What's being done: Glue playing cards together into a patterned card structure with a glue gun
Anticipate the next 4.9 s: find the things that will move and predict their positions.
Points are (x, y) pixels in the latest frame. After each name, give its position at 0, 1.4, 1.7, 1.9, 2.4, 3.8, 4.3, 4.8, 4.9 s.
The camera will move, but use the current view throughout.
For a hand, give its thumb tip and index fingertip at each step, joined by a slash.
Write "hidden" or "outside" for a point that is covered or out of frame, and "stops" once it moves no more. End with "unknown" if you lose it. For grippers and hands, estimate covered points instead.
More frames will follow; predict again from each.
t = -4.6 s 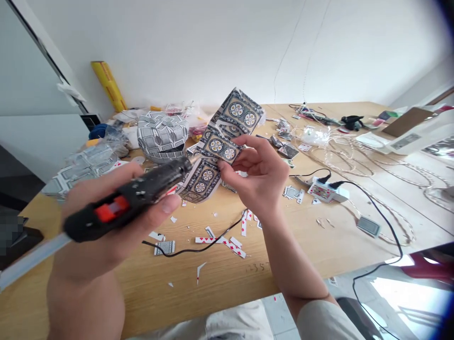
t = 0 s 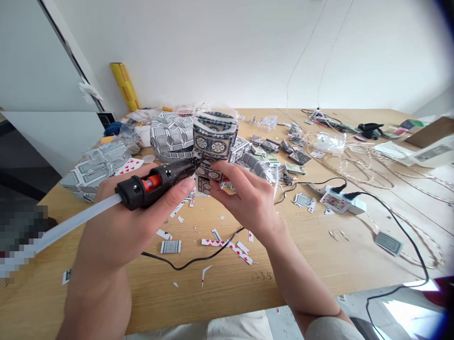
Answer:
black hot glue gun: hidden hidden (143, 181) (131, 167) (154, 160) (155, 159) stops
patterned strip of glued playing cards: (213, 156) (211, 155) (216, 154) (215, 159) (209, 164) stops
right hand: (220, 180)/(208, 170) (218, 180)/(208, 170) (220, 178)/(213, 167) (216, 182)/(213, 166) (209, 189)/(206, 171) stops

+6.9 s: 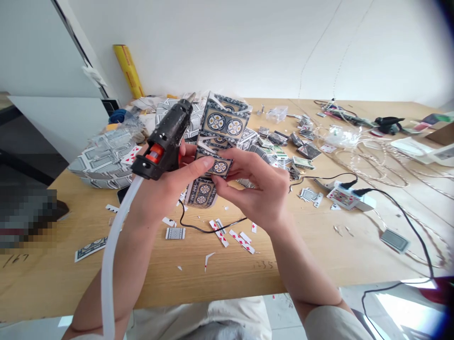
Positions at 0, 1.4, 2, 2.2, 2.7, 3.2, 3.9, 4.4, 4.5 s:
black hot glue gun: (165, 139) (167, 140) (171, 139) (171, 138) (181, 140) (178, 141) (175, 140) (158, 142) (159, 148)
patterned strip of glued playing cards: (217, 151) (215, 154) (213, 157) (211, 160) (213, 168) (214, 170) (215, 167) (230, 149) (237, 142)
left hand: (211, 157)/(187, 159) (212, 156)/(189, 156) (212, 154)/(189, 153) (209, 151)/(190, 151) (212, 155)/(197, 156) (211, 150)/(200, 157) (207, 148)/(195, 156) (198, 139)/(183, 154) (200, 145)/(182, 163)
right hand: (218, 176)/(215, 157) (217, 176)/(214, 157) (217, 175)/(215, 155) (214, 174)/(224, 147) (218, 163)/(215, 168) (220, 161)/(216, 169) (221, 158)/(216, 167) (242, 139)/(241, 151) (249, 133)/(252, 149)

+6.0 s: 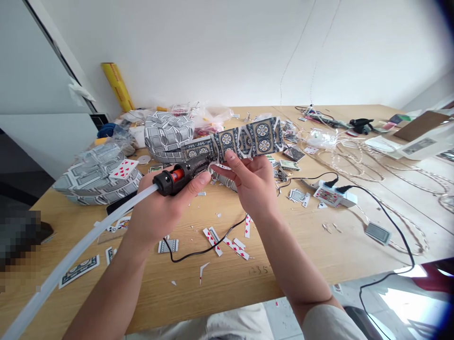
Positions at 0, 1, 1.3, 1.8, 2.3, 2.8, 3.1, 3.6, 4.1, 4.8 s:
black hot glue gun: (184, 173) (180, 171) (182, 170) (185, 174) (160, 175) (131, 153) (157, 158) (141, 153) (142, 154) (171, 178)
patterned strip of glued playing cards: (225, 144) (223, 144) (223, 144) (226, 144) (223, 144) (209, 167) (203, 170) (198, 159) (199, 156) (228, 142)
left hand: (209, 172)/(190, 199) (206, 171)/(190, 200) (205, 172)/(188, 200) (209, 176)/(188, 205) (188, 174)/(172, 200) (165, 149)/(161, 165) (193, 168)/(175, 176) (184, 161)/(162, 169) (187, 161)/(166, 171) (197, 175)/(182, 197)
right hand: (223, 151)/(226, 152) (223, 152)/(225, 157) (222, 152)/(225, 159) (224, 151)/(228, 154) (225, 151)/(233, 155) (217, 158)/(219, 170) (207, 167)/(204, 171) (218, 158)/(217, 151) (210, 163)/(204, 157) (212, 162)/(215, 154)

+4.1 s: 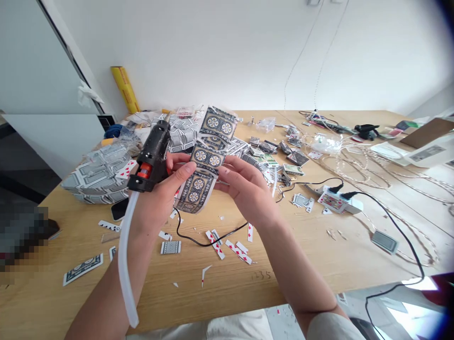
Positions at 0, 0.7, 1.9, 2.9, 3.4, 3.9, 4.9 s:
black hot glue gun: (152, 156) (180, 180) (189, 187) (187, 185) (186, 183) (184, 181) hidden
patterned strip of glued playing cards: (206, 159) (234, 146) (225, 147) (227, 148) (226, 149) (226, 148) (222, 148)
left hand: (195, 163)/(174, 173) (205, 177)/(189, 198) (214, 186)/(199, 213) (212, 182)/(192, 212) (209, 181)/(192, 210) (206, 182)/(186, 212) unknown
right hand: (217, 166)/(211, 159) (219, 165)/(221, 157) (213, 173)/(211, 167) (211, 173)/(211, 165) (212, 171)/(210, 166) (213, 171)/(212, 163) (212, 173)/(211, 171)

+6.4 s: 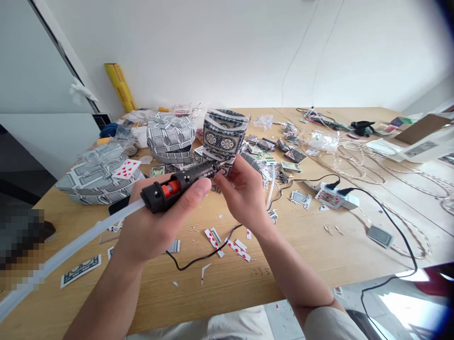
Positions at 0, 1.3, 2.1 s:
black hot glue gun: (179, 184) (156, 160) hidden
patterned strip of glued playing cards: (223, 146) (218, 161) (213, 187)
left hand: (207, 180)/(189, 210) (186, 163)/(169, 184) unknown
right hand: (208, 171)/(208, 164) (208, 168)/(209, 160) (212, 210)/(204, 214)

